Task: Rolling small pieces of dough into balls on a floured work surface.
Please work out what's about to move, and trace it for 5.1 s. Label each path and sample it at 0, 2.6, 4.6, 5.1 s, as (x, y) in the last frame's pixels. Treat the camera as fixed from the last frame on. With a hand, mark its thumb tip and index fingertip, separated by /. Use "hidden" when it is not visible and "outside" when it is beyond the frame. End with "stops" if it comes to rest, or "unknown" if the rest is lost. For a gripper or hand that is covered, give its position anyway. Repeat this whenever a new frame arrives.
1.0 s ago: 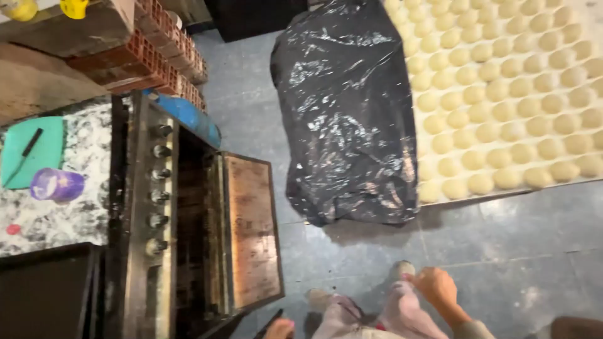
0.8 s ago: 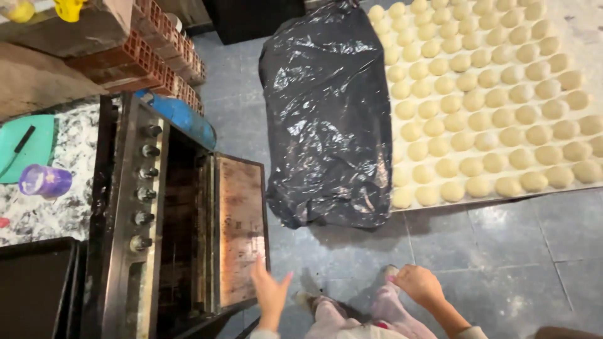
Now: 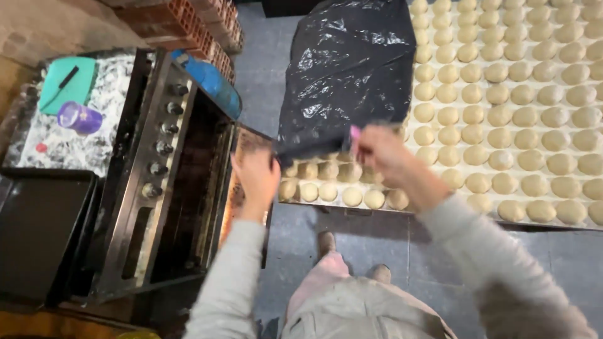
black plastic sheet: (347, 80) (195, 178) stops
wooden table with rows of dough balls: (509, 113) (481, 96) (366, 174) (366, 174)
left hand: (277, 158)/(269, 144) (283, 194)/(290, 194) unknown
right hand: (357, 131)/(362, 141) (474, 97)/(498, 93) unknown

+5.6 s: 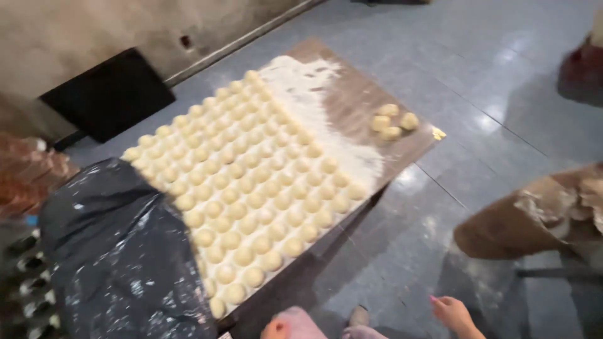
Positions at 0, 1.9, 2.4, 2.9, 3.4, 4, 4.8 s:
small dough piece: (391, 133) (456, 36) (416, 41) (376, 46) (336, 51) (358, 37) (362, 14)
left hand: (292, 320)/(290, 317) outside outside outside outside/(324, 3) outside outside

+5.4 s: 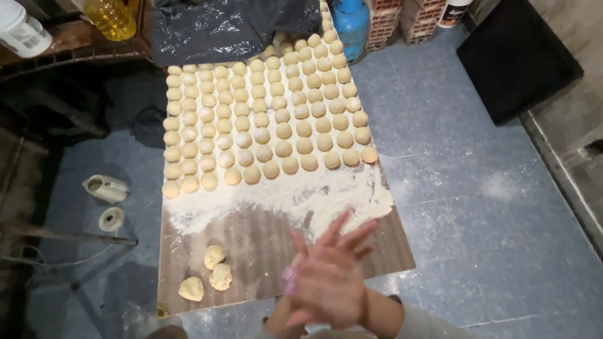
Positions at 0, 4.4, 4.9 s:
small dough piece: (322, 280) hidden (379, 175)
small dough piece: (215, 255) outside outside
left hand: (282, 232)/(341, 204) outside outside
right hand: (291, 324)/(290, 288) outside outside

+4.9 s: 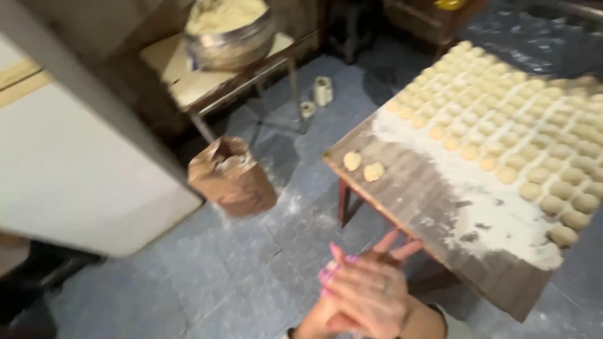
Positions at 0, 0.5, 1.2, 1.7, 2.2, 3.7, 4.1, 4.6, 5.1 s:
small dough piece: (363, 287) (475, 223) (556, 203) (539, 212) stops
small dough piece: (373, 172) (373, 172) (373, 172) (373, 172) (373, 172) (427, 196) (442, 190) (433, 181) (432, 181)
left hand: (319, 235)/(391, 220) (447, 168)/(515, 188) (418, 205)/(411, 191) (363, 216)/(357, 209) (372, 191)/(370, 185) (441, 177)/(443, 156) (471, 167)/(474, 142) (455, 155)/(461, 141) (448, 133)/(455, 130)
right hand: (334, 307)/(330, 289) (436, 234)/(444, 211) (533, 212)/(563, 200) (524, 219)/(545, 210) (389, 180)/(391, 161) (440, 188)/(447, 182) (458, 178)/(469, 169) (447, 175)/(456, 164) (445, 175)/(453, 169)

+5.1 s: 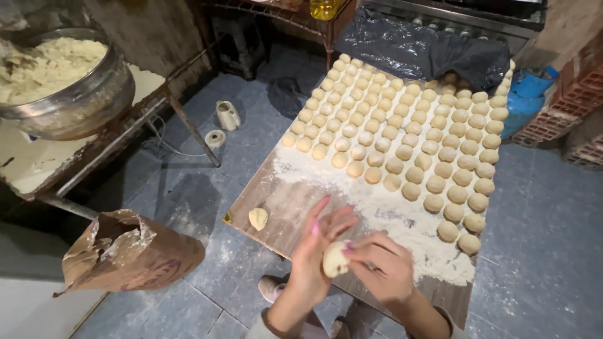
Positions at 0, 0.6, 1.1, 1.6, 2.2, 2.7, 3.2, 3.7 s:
small dough piece: (336, 259) (354, 270) (342, 281) (367, 272) (368, 270) (364, 268) (379, 257) (425, 218)
left hand: (334, 216)/(342, 205) (329, 225)/(403, 214) (339, 218)/(411, 215) (355, 211)/(425, 209) (376, 214)/(433, 225) (359, 206)/(412, 211) (368, 218)/(383, 199) (292, 272)/(283, 258)
right hand: (345, 259)/(351, 253) (340, 309)/(335, 267) (339, 288)/(336, 271) (346, 283)/(348, 262) (340, 289)/(346, 262) (340, 279)/(344, 255) (371, 249)/(376, 230) (419, 226)/(443, 200)

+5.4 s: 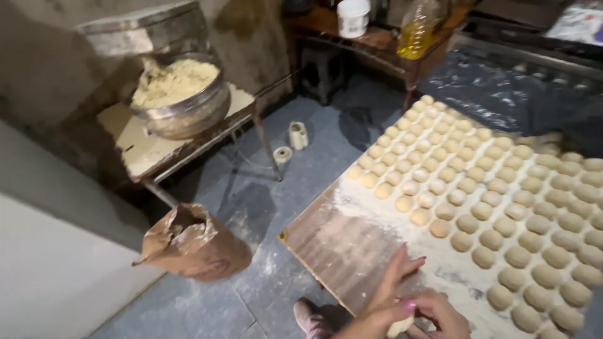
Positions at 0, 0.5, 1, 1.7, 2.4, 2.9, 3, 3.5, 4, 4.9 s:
small dough piece: (400, 325) hidden hidden (383, 242) (385, 230) (393, 241) (374, 246) (383, 246) (380, 236) (438, 259)
left hand: (415, 305)/(406, 252) (418, 290)/(422, 272) (397, 262)/(401, 239) (397, 228)/(407, 232) (391, 215)/(437, 225) (382, 169)/(455, 199) (389, 186)/(461, 222) (402, 204)/(463, 247) (388, 211)/(425, 253) (435, 235)/(439, 214)

